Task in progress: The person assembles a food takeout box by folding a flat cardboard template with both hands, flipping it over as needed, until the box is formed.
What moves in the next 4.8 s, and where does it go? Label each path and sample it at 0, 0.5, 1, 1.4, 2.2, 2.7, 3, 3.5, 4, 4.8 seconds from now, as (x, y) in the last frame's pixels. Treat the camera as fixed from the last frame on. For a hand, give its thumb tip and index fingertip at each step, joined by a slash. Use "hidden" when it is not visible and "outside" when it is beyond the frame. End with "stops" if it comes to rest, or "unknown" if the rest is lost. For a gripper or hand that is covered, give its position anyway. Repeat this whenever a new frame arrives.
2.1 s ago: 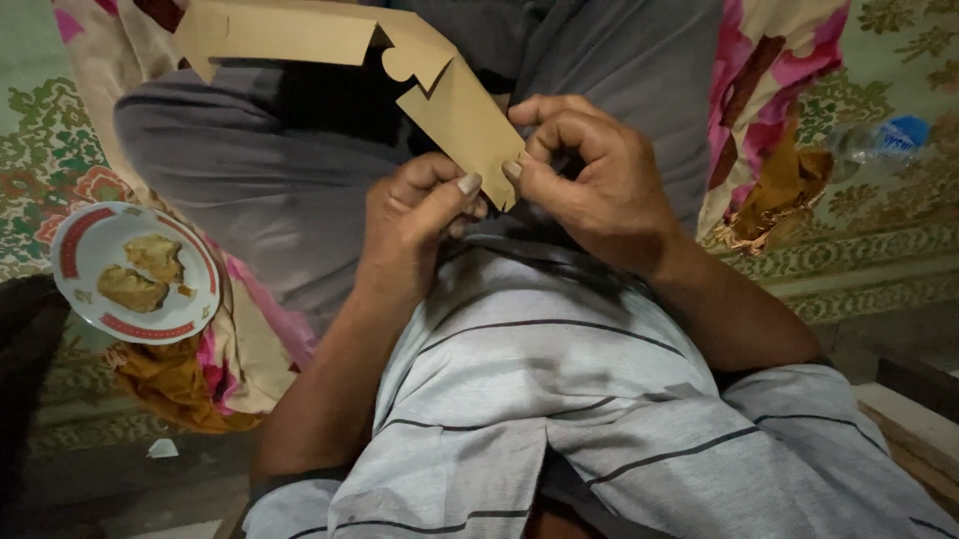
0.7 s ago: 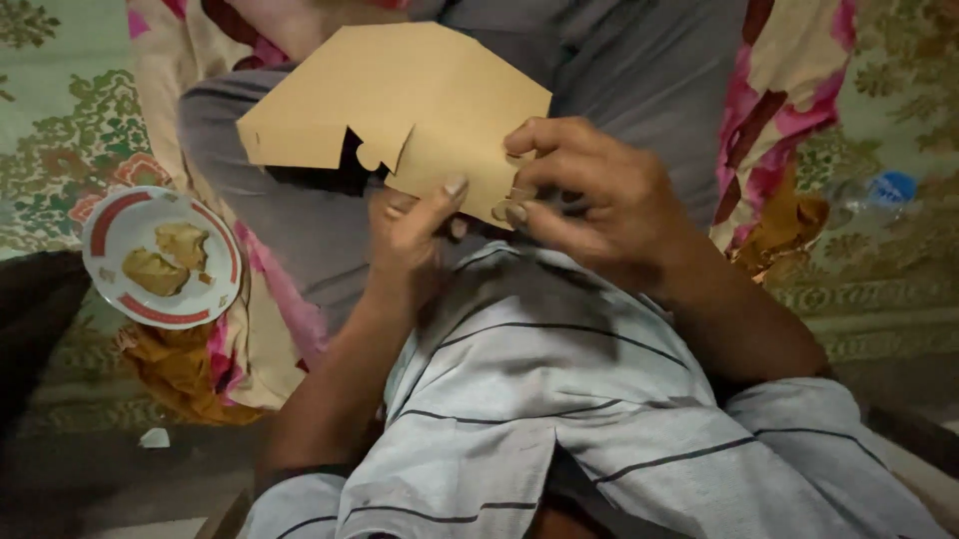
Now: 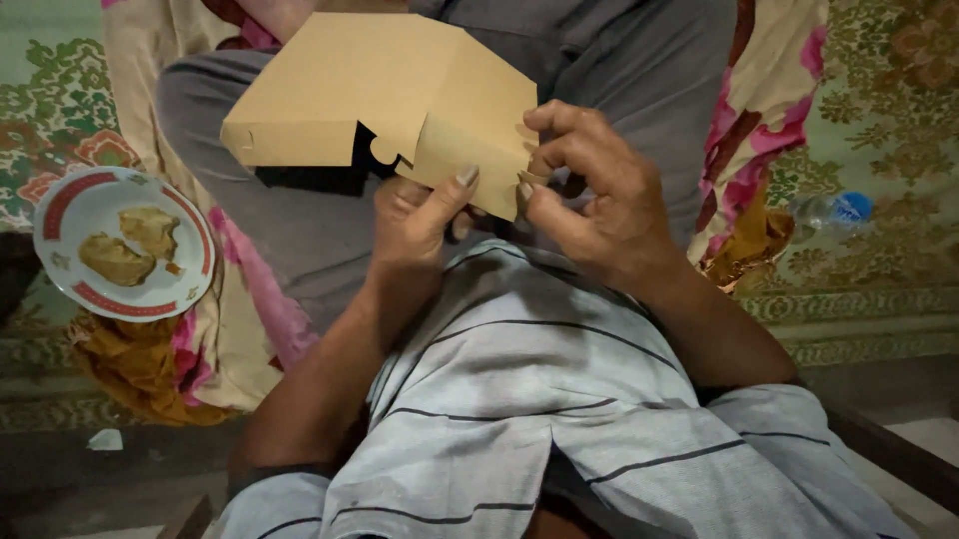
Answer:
left hand: (474, 169)/(470, 226) (473, 167)/(475, 205) (474, 162)/(479, 202) (490, 200)/(485, 226) (491, 200)/(482, 230) (498, 205)/(490, 224) (504, 202)/(510, 194) (499, 199)/(485, 225) (483, 176)/(475, 220) (473, 168)/(476, 193)
right hand: (529, 183)/(542, 178) (525, 183)/(537, 181) (516, 185)/(526, 186) (528, 173)/(539, 182) (524, 174)/(525, 166) (530, 173)/(540, 177) (535, 167)/(542, 176) (523, 172)/(529, 167) (520, 170)/(532, 166) (528, 156)/(533, 128)

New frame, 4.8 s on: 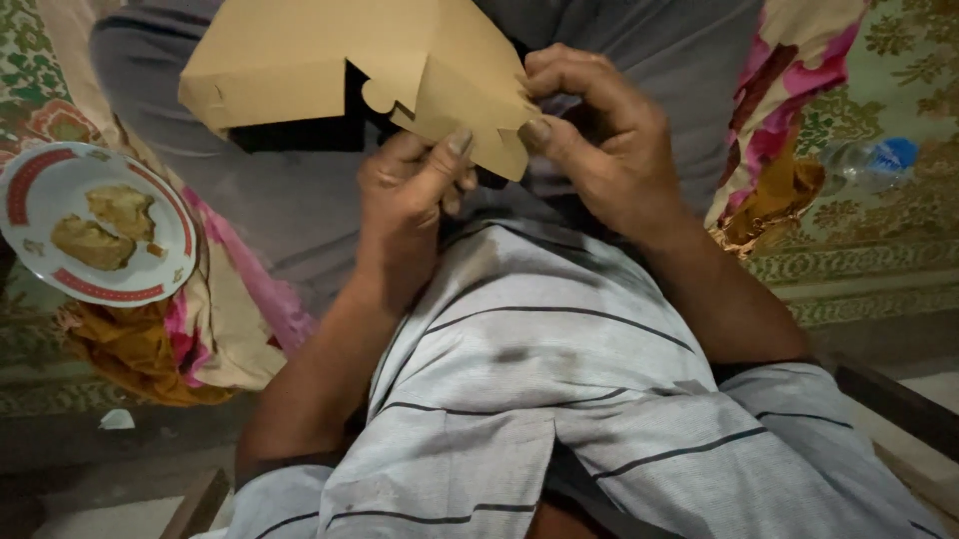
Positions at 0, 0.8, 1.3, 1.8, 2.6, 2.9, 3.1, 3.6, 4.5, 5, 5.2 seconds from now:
brown cardboard takeout box: (378, 45) (378, 49) (389, 53) (394, 60) (402, 97) (388, 102) (387, 112) (485, 121) (461, 71) (433, 68) (416, 29)
left hand: (464, 137)/(468, 167) (504, 152)/(491, 112) (482, 158)/(476, 143) (498, 186)/(470, 123) (432, 223)/(424, 135) (381, 227)/(388, 135) (346, 224)/(361, 132) (375, 223)/(393, 120) (459, 218)/(485, 191) (369, 135)/(404, 86) (333, 101)/(381, 35)
right hand: (528, 121)/(533, 87) (513, 124)/(513, 115) (534, 110)/(530, 90) (567, 73)/(557, 53) (618, 1)/(566, 21) (548, 55)/(539, 37) (509, 150)/(490, 63) (597, 42)/(634, 25) (596, 155)/(602, 109) (569, 110)/(601, 50) (512, 159)/(538, 118)

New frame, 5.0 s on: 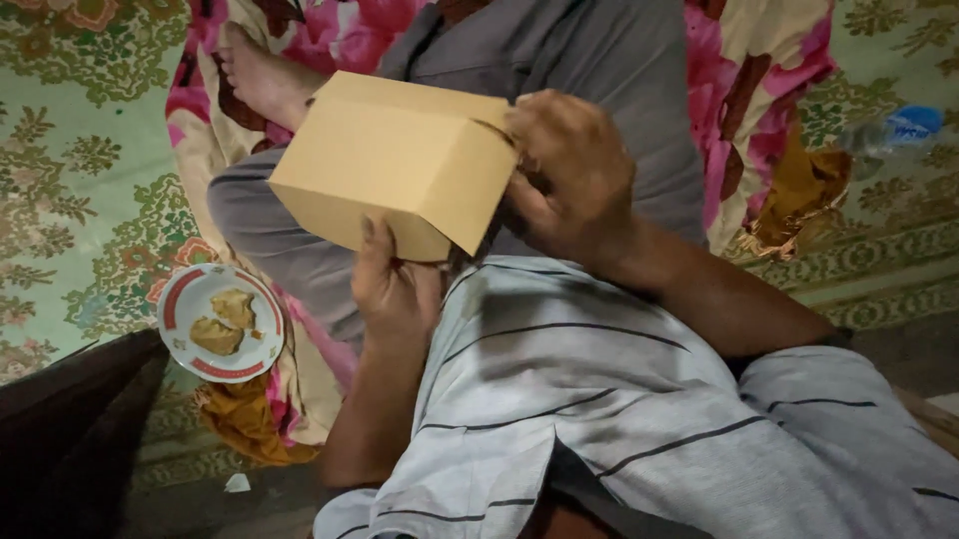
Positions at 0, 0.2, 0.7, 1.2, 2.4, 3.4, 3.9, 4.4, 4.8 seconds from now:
brown cardboard takeout box: (397, 162) (377, 142) (402, 122) (323, 67) (371, 187) (388, 197) (393, 205) (372, 185) (380, 149)
left hand: (368, 216)/(387, 177) (330, 199)/(355, 151) (411, 197)/(434, 163) (287, 327)/(336, 299) (416, 216)/(419, 235) (435, 212)/(439, 206) (452, 239)/(458, 233) (409, 202)/(417, 201) (404, 180)/(412, 163)
right hand: (499, 167)/(506, 122) (479, 211)/(490, 177) (460, 154)/(454, 148) (419, 172)/(467, 170) (470, 188)/(451, 177) (493, 205)/(488, 195) (496, 236)/(488, 220) (483, 164)/(483, 131) (441, 173)/(439, 130)

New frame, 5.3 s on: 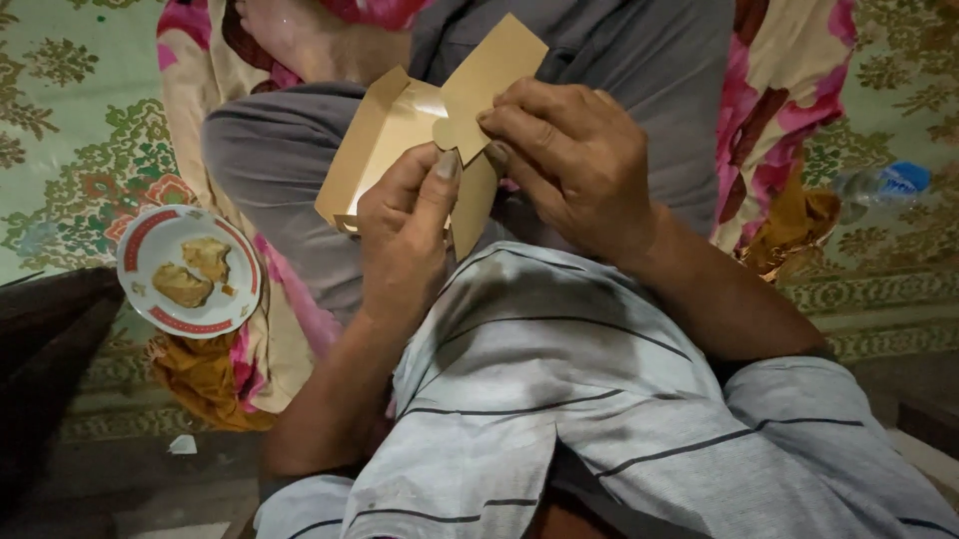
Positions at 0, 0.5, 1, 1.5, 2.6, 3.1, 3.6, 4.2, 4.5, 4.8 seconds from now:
brown cardboard takeout box: (432, 123) (436, 147) (464, 166) (457, 160) (453, 164) (447, 164) (428, 159) (446, 105) (441, 84) (455, 97)
left hand: (451, 157)/(470, 173) (486, 198)/(497, 194) (459, 172)/(459, 169) (447, 186)/(442, 195) (424, 162)/(421, 189) (433, 167)/(424, 194) (478, 198)/(480, 192) (423, 108)/(436, 111) (451, 131)/(464, 123) (477, 144)/(482, 132)
right hand: (491, 136)/(487, 119) (530, 200)/(497, 112) (542, 153)/(560, 149) (569, 116)/(581, 123) (551, 141)/(552, 133) (556, 127)/(549, 148) (537, 167)/(550, 187) (573, 125)/(567, 112) (503, 158)/(496, 133) (500, 146)/(499, 138)

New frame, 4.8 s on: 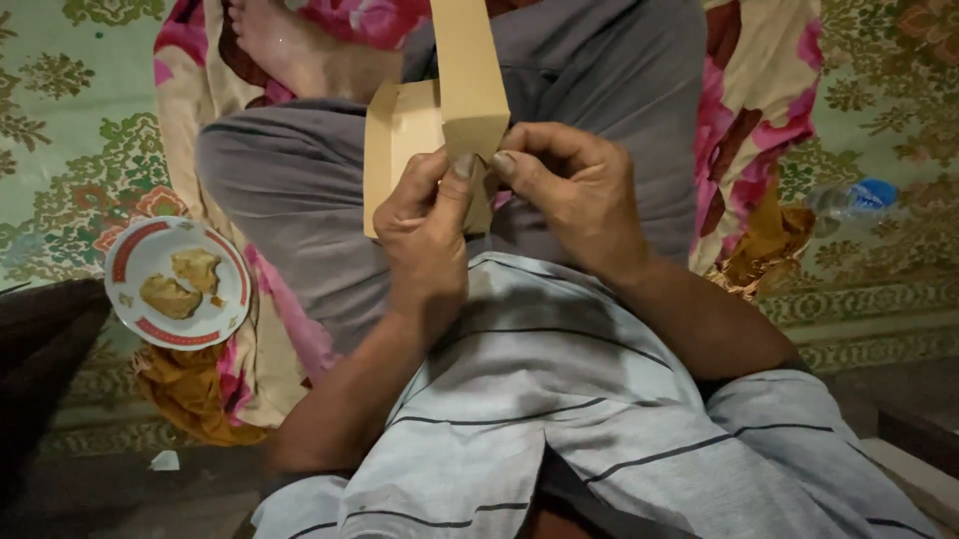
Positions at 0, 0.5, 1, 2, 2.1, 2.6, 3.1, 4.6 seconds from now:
left hand: (467, 157)/(472, 145) (493, 168)/(493, 182) (476, 167)/(483, 170) (481, 168)/(483, 157) (477, 171)/(479, 160) (474, 169)/(476, 167) (468, 163)/(475, 156) (482, 167)/(481, 141)
right hand: (489, 159)/(489, 151) (495, 145)/(502, 149) (503, 144)/(512, 155) (502, 136)/(507, 130) (500, 138)/(505, 135) (516, 140)/(510, 141) (502, 141)/(507, 135) (508, 131)/(523, 106)

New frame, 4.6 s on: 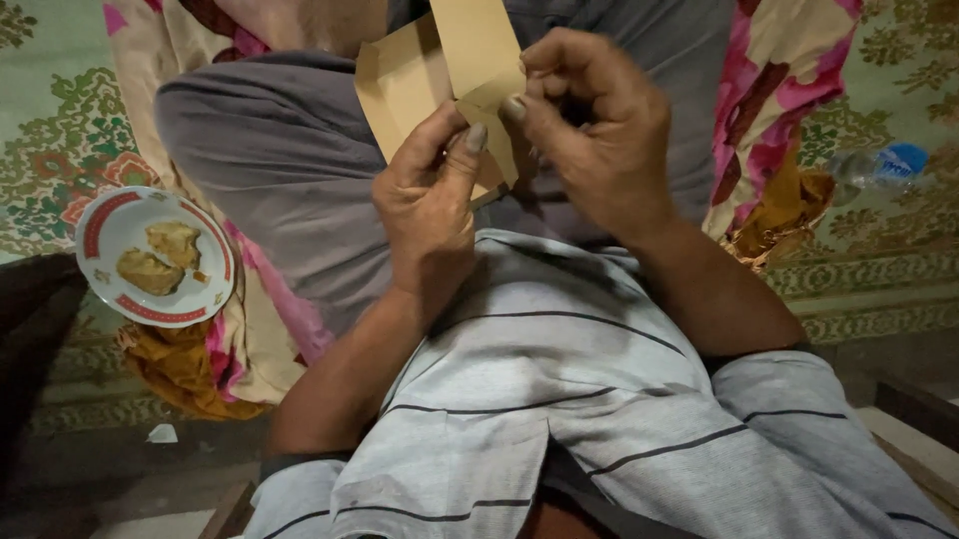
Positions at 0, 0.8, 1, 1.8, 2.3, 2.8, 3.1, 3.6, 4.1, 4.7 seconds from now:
brown cardboard takeout box: (447, 78) (444, 78) (445, 75) (447, 75) (455, 75) (461, 82) (461, 85) (466, 89) (527, 88) (524, 87)
left hand: (480, 136)/(479, 105) (468, 124)/(478, 137) (464, 123)/(471, 151) (494, 141)/(492, 145) (500, 162)/(497, 174) (516, 173)/(508, 191) (514, 167)/(515, 179) (533, 168)/(518, 177) (558, 192)/(545, 227) (535, 196)/(538, 221)
right hand: (511, 93)/(528, 62) (506, 95)/(517, 75) (505, 99)/(519, 70) (518, 117)/(520, 89) (515, 137)/(508, 113) (513, 154)/(518, 137) (529, 145)/(531, 126) (590, 98)/(585, 93) outside/(713, 0) outside

